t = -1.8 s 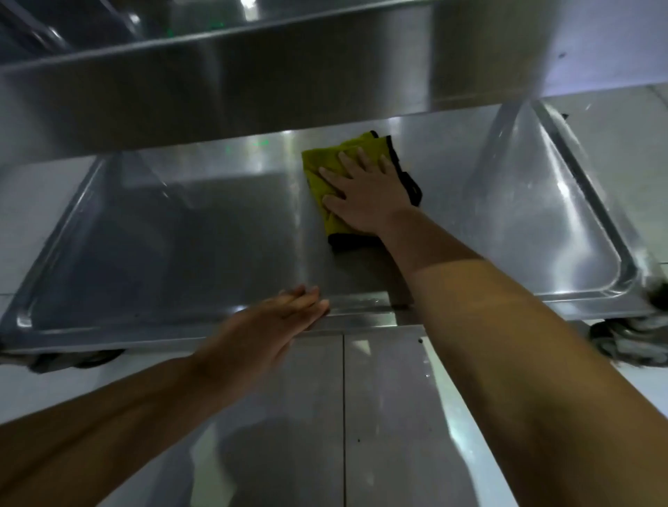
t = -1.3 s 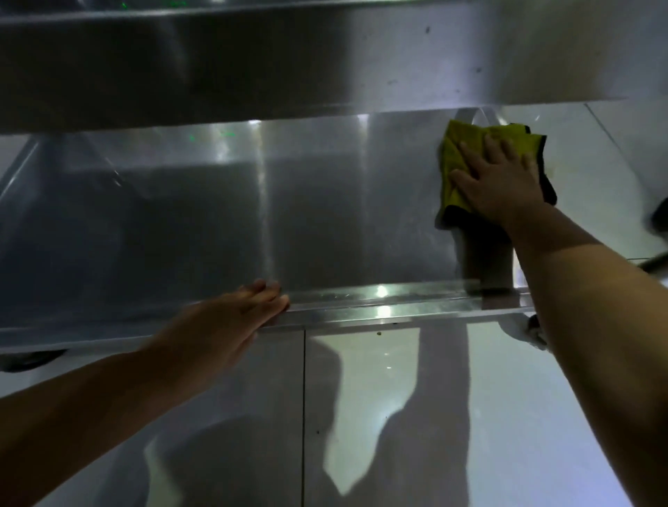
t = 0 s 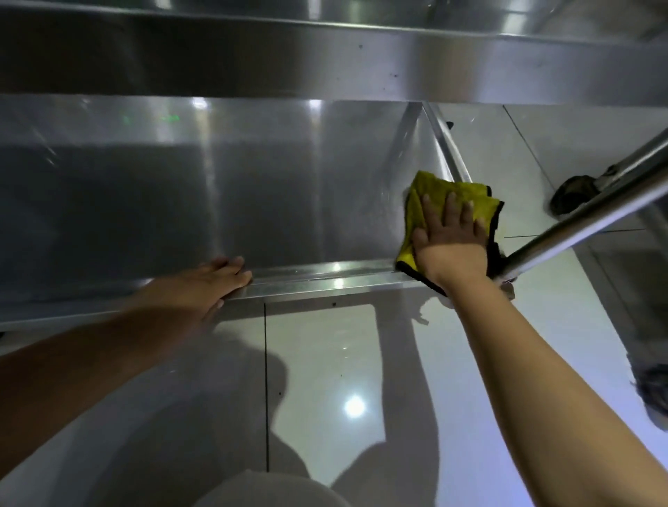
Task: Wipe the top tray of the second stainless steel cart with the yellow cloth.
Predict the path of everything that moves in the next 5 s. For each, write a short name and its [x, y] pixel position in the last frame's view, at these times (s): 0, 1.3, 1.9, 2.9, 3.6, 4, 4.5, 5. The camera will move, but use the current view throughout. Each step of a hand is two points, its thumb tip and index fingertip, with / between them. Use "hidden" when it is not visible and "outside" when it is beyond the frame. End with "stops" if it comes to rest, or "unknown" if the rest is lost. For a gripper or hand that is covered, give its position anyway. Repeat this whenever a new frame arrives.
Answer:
yellow cloth with black trim: [449, 228] [451, 259] [265, 270] [49, 282] outside [86, 278] [305, 264] [439, 257]
left hand: [224, 301]/[255, 266] [166, 298]/[212, 260] [148, 319]/[178, 267] outside outside outside [147, 322]/[192, 296] [313, 306]/[333, 296]
right hand: [420, 229]/[428, 195] [424, 298]/[438, 241] [252, 310]/[243, 258] [49, 329]/[9, 269] outside [98, 295]/[36, 267] [307, 304]/[269, 255] [423, 279]/[419, 244]

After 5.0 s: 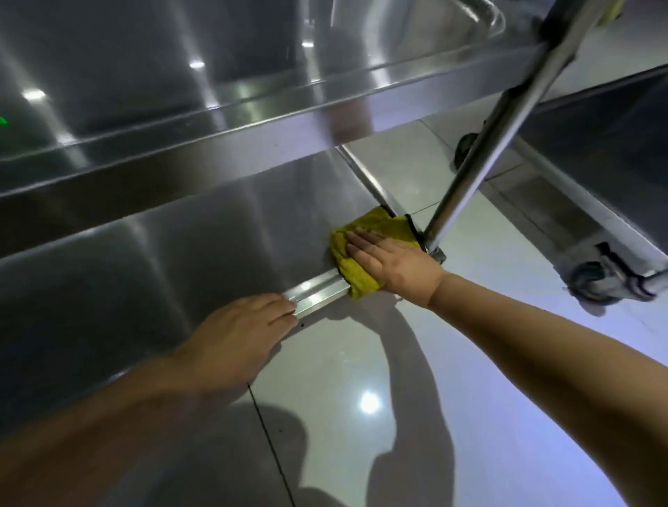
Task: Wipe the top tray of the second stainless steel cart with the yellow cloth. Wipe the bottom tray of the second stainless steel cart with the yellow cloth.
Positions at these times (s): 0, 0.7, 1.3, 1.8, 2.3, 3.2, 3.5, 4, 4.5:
yellow cloth with black trim: [373, 249] [458, 315] hidden hidden hidden hidden hidden hidden hidden
left hand: [273, 340]/[290, 322] [474, 304]/[404, 298] unknown
right hand: [367, 272]/[352, 244] [520, 386]/[478, 290] unknown

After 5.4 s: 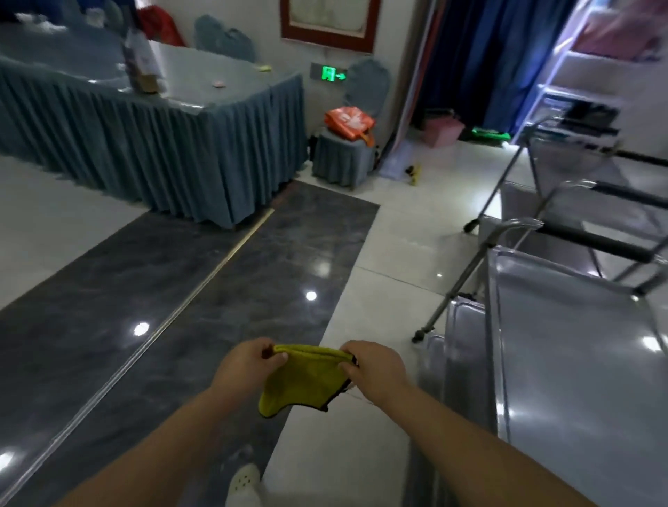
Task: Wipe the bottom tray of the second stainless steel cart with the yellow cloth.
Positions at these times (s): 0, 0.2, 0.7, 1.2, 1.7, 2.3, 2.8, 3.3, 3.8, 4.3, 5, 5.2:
yellow cloth with black trim: [305, 376] [316, 312] [385, 281] [432, 258] [432, 271] [415, 325] [426, 350] [430, 356] [459, 363] [453, 354] [444, 392] [439, 421]
left hand: [285, 354]/[275, 363] [300, 297]/[294, 300] [379, 263]/[374, 262] [427, 245]/[425, 245] [431, 263]/[430, 263] [415, 316]/[417, 316] [427, 340]/[439, 341] [405, 335]/[417, 339] [405, 339]/[418, 341] [402, 338]/[416, 340] stops
right hand: [339, 357]/[339, 358] [347, 314]/[348, 314] [413, 287]/[414, 288] [448, 269]/[447, 274] [428, 282]/[429, 277] [415, 336]/[419, 334] [437, 360]/[439, 358] [426, 341]/[432, 354] [452, 350]/[469, 355] [446, 342]/[464, 345] [442, 377]/[460, 387] [443, 409]/[459, 421]

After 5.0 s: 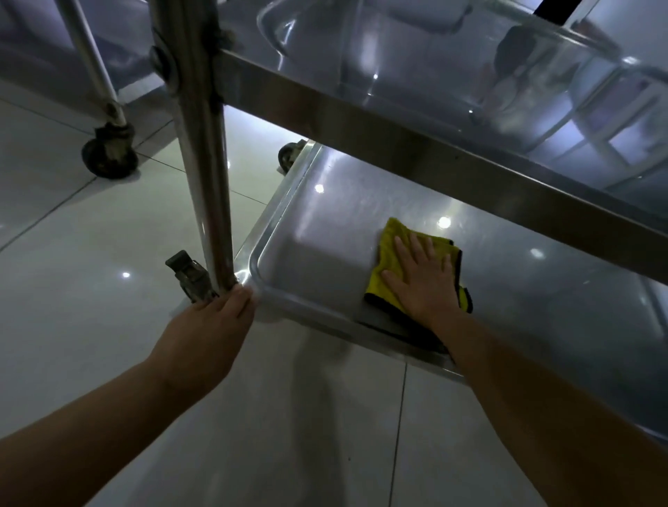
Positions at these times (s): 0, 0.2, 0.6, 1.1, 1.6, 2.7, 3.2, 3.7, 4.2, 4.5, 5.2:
yellow cloth with black trim: [417, 276] [483, 310] [406, 313] [325, 296] [449, 349] [446, 344] [589, 405] [434, 309] [581, 332] [603, 376] [512, 373]
left hand: [210, 353]/[239, 309] [213, 358]/[244, 312] [213, 357]/[247, 312] [195, 355]/[231, 311] [215, 333]/[238, 303] [220, 349]/[240, 313] [363, 380]/[377, 316] [351, 380]/[377, 318] [336, 391]/[374, 318] [341, 397]/[385, 317] [370, 379]/[411, 319]
right hand: [384, 270]/[397, 237] [453, 293]/[473, 266] [370, 301]/[392, 263] [296, 329]/[291, 281] [408, 371]/[418, 316] [424, 394]/[412, 327] [538, 415]/[547, 361] [407, 314]/[403, 276] [551, 316]/[560, 289] [571, 353]/[588, 326] [489, 401]/[475, 355]

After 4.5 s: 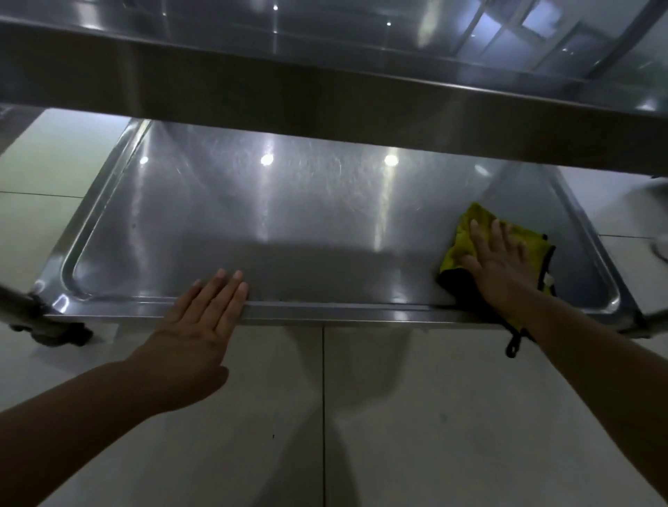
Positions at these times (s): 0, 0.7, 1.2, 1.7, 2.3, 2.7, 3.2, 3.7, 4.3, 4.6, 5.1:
yellow cloth with black trim: [497, 266] [398, 294] [579, 321] [474, 305] [577, 288] [444, 247] [602, 285] [580, 273] [549, 231] [564, 307] [516, 215]
left hand: [214, 384]/[243, 282] [232, 356]/[260, 276] [392, 315]/[387, 253] [359, 347]/[373, 273] [359, 345]/[374, 272] [356, 342]/[375, 270] [355, 344]/[379, 268] [357, 350]/[378, 271] [357, 343]/[374, 269] [358, 343]/[374, 272] [366, 342]/[375, 273]
right hand: [464, 253]/[476, 220] [376, 332]/[360, 288] [548, 322]/[543, 297] [454, 327]/[442, 297] [538, 273]/[557, 242] [410, 245]/[415, 210] [564, 272]/[580, 242] [539, 261]/[554, 229] [511, 224]/[523, 195] [525, 300]/[524, 259] [468, 203]/[493, 178]

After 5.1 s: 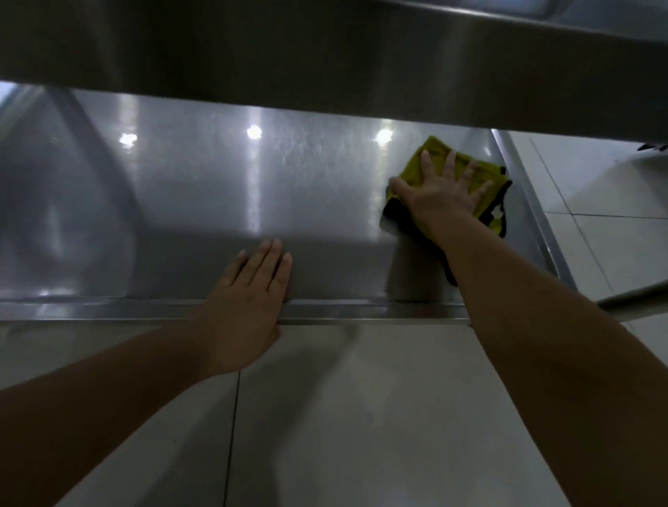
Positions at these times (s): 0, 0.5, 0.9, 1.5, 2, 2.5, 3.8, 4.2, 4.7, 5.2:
yellow cloth with black trim: [448, 194] [401, 242] [391, 260] [361, 190] [328, 285] [307, 172] [193, 180] [80, 279] [136, 162] [9, 263]
left hand: [263, 342]/[274, 264] [258, 340]/[270, 263] [260, 341]/[270, 265] [260, 329]/[269, 268] [146, 318]/[130, 250] [153, 296]/[132, 246] outside outside outside outside
right hand: [391, 181]/[426, 152] [353, 255]/[358, 204] [343, 273]/[344, 219] [320, 192]/[320, 152] [297, 310]/[274, 264] [253, 169]/[272, 131] [143, 178]/[147, 139] [29, 309]/[34, 264] [84, 158]/[90, 123] outside

